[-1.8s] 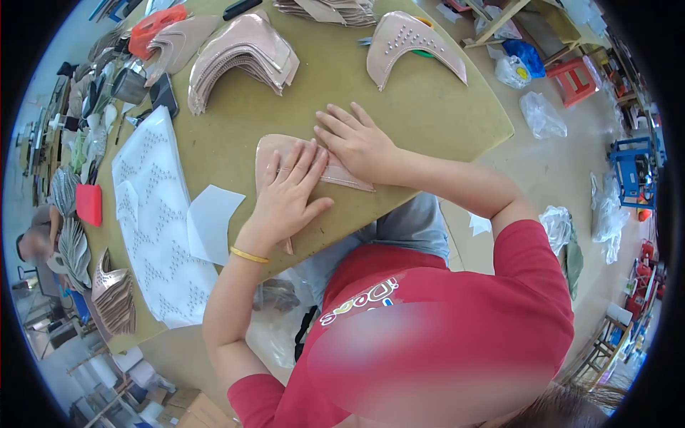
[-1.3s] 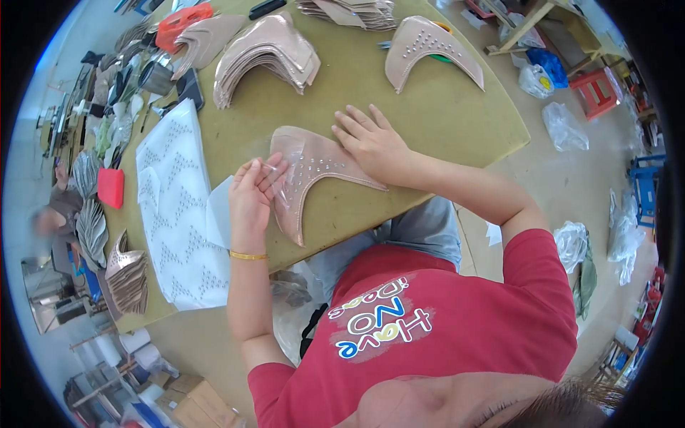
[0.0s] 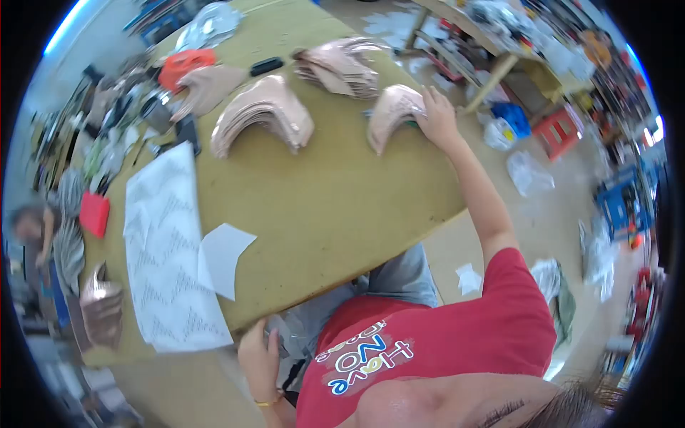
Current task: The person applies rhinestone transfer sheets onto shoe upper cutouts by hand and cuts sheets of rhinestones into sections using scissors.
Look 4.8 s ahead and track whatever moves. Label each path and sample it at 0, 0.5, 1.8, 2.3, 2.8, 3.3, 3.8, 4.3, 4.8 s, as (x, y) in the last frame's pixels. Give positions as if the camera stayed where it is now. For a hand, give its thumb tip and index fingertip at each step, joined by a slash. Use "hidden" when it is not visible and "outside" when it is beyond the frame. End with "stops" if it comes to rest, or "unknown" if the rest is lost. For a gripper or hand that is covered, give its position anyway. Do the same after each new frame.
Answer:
pink shoe upper cutout: (264, 96) (255, 100) (259, 175) (271, 243) (297, 206) stops
small rhinestone transfer piece: (137, 226) (137, 226) (137, 226) (137, 226) (137, 226) (136, 218) (164, 221) (269, 253) (291, 278)
left hand: (272, 333)/(262, 323) outside (302, 217)/(284, 200) (246, 256)/(245, 249) (232, 371)/(218, 350) (143, 235)/(143, 237) (166, 215)/(165, 214) (229, 243)/(232, 236) (279, 273)/(271, 260)
right hand: (417, 109)/(424, 82) (276, 113)/(298, 102) (305, 199)/(293, 196) (305, 239)/(293, 236) (283, 180)/(281, 176) (290, 176)/(289, 168) (221, 202)/(215, 181) (285, 238)/(272, 230) (303, 267)/(302, 265)

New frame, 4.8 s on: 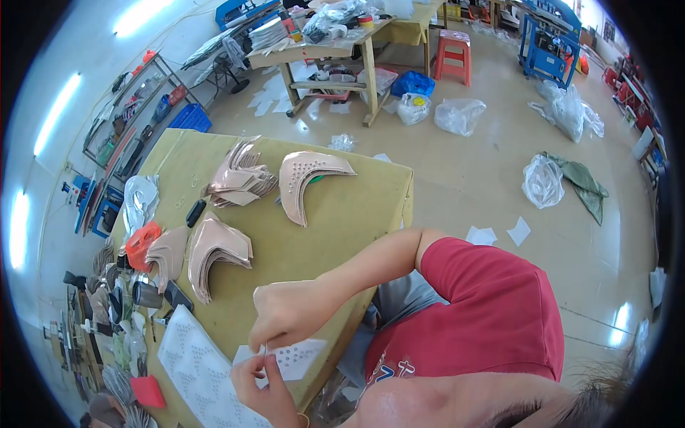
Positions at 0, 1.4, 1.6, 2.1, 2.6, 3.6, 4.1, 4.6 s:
small rhinestone transfer piece: (292, 356) (250, 323) (244, 320) (274, 308) (275, 308) (275, 306) (280, 296) (252, 314)
left hand: (271, 358)/(259, 353) (270, 335)/(253, 328) (265, 329)/(253, 318) (260, 330)/(255, 325) (265, 328)/(253, 323) (263, 330)/(246, 328) (309, 310)/(287, 280) (239, 310)/(244, 309)
right hand: (273, 347)/(271, 345) (244, 297)/(238, 297) (232, 309)/(226, 307) (285, 286)/(275, 276) (285, 287)/(267, 274) (289, 281)/(271, 270) (299, 278)/(285, 269) (300, 277)/(284, 269)

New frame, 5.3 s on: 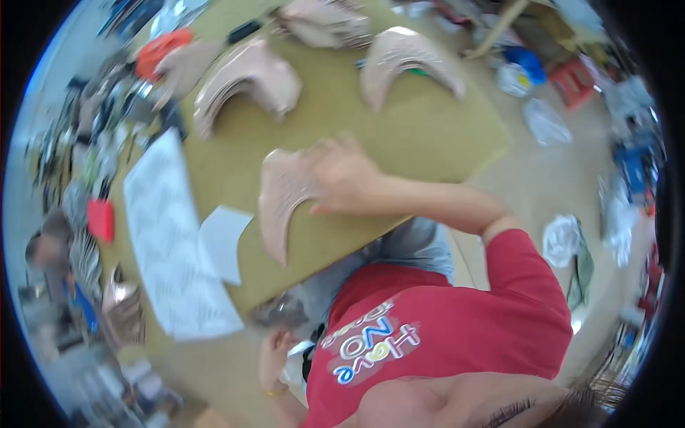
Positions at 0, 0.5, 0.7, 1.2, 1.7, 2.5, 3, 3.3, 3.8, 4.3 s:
pink shoe upper cutout: (289, 180) (317, 184) (322, 182) (327, 182) (374, 160) (408, 60) (405, 58) (400, 57) (357, 53) (389, 43)
small rhinestone transfer piece: (292, 345) (288, 307) hidden hidden hidden hidden hidden hidden hidden hidden
stack of studded shoe uppers: (401, 53) (401, 53) (401, 53) (401, 53) (401, 57) (405, 56) (402, 55) (397, 53) (360, 47) (390, 38)
green and orange scissors: (415, 72) (415, 72) (415, 72) (415, 72) (415, 72) (415, 72) (415, 72) (415, 72) (416, 53) (463, 77)
left hand: (288, 334)/(290, 335) (263, 312)/(268, 302) (299, 325)/(289, 313) (335, 229)/(273, 201) (362, 201)/(351, 139) (409, 86)/(371, 32) (413, 91)/(373, 33) (418, 82)/(371, 26) (384, 67)/(324, 28) (404, 62)/(355, 16)
right hand: (318, 200)/(302, 156) (360, 173)/(331, 142) (358, 167)/(332, 137) (365, 171)/(334, 135) (429, 83)/(434, 36) (435, 77)/(452, 33) (435, 79)/(438, 27) (441, 83)/(442, 28) (417, 58)/(411, 41) (472, 86)/(472, 81)

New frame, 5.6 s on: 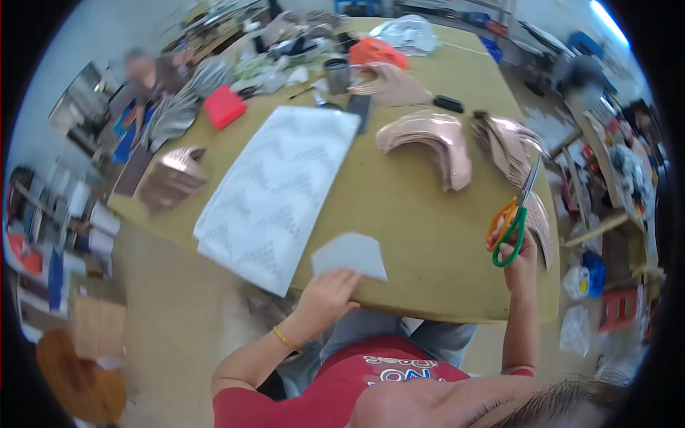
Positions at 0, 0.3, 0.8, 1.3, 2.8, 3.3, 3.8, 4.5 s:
white backing paper piece: (350, 258) (321, 322) stops
green and orange scissors: (516, 215) (450, 218) (409, 231) (431, 210) stops
large rhinestone transfer sheet: (279, 190) (279, 190) (279, 190) (277, 190) (273, 201) (271, 207) (269, 207) (276, 193)
left hand: (355, 303)/(357, 275) (306, 347)/(311, 333) (212, 259)/(217, 264) (202, 233)/(205, 240) (251, 291)/(253, 282) (257, 288)/(261, 277) (257, 278)/(256, 274) (252, 277)/(249, 275)
right hand: (501, 245)/(504, 219) (443, 256)/(439, 221) (428, 248)/(423, 226) (448, 224)/(443, 205) (276, 263)/(267, 255) (275, 262)/(269, 255) (278, 267)/(269, 252) (284, 255)/(274, 246)

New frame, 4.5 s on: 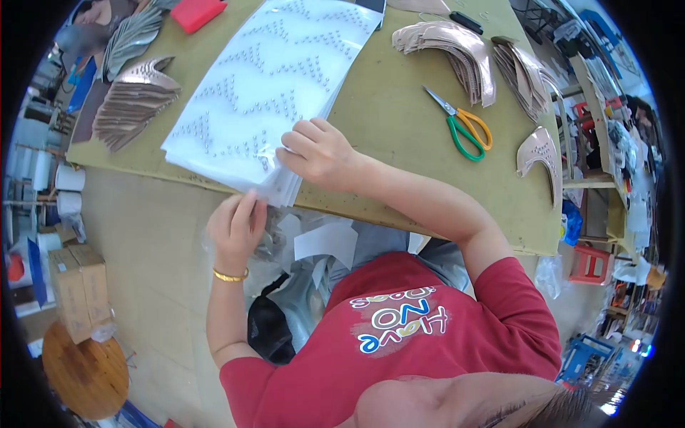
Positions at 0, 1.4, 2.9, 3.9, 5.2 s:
large rhinestone transfer sheet: (270, 91) (270, 115) (256, 104) (280, 81) (349, 140)
left hand: (254, 199)/(251, 196) (183, 188)/(189, 181) (238, 202)/(213, 166) (230, 182)/(237, 169) (231, 91)/(232, 102)
right hand: (297, 164)/(284, 153) (355, 170)/(344, 161) (273, 166)/(275, 161) (300, 127)/(284, 150) (364, 34)/(381, 33)

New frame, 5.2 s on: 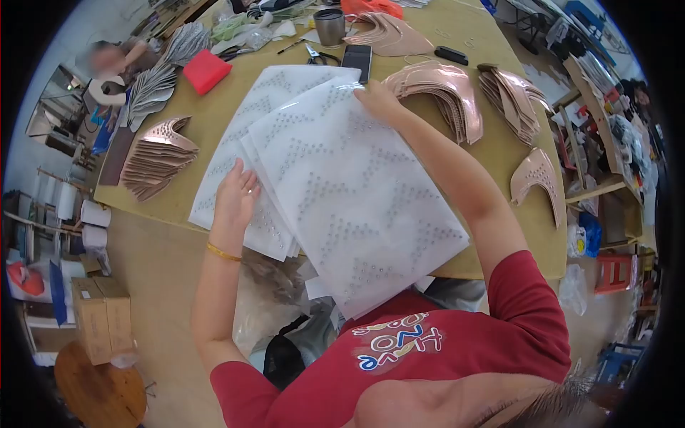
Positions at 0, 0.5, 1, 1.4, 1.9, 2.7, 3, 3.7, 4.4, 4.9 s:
green and orange scissors: hidden (449, 178) (454, 167) (466, 316) (440, 303) (439, 295) (433, 287) (420, 270) (412, 265) (407, 256)
large rhinestone transfer sheet: (348, 193) (350, 194) (362, 206) (365, 208) (362, 209) (363, 207) (363, 206) (359, 181) (353, 188) (355, 186)
left hand: (238, 160)/(242, 166) (232, 231)/(257, 228) (321, 270)/(345, 258) (329, 263)/(350, 253) (350, 268)/(348, 254) (354, 270)/(346, 253) (349, 270)/(344, 253) (352, 270)/(346, 251) (347, 267)/(342, 250) (339, 263)/(340, 248)
right hand: (350, 92)/(367, 87) (418, 145)/(427, 127) (462, 182)/(472, 182) (474, 322)/(463, 321) (447, 300)/(444, 323) (442, 280)/(440, 313) (437, 268)/(435, 305) (419, 244)/(417, 298) (411, 242)/(413, 290) (407, 233)/(410, 278)

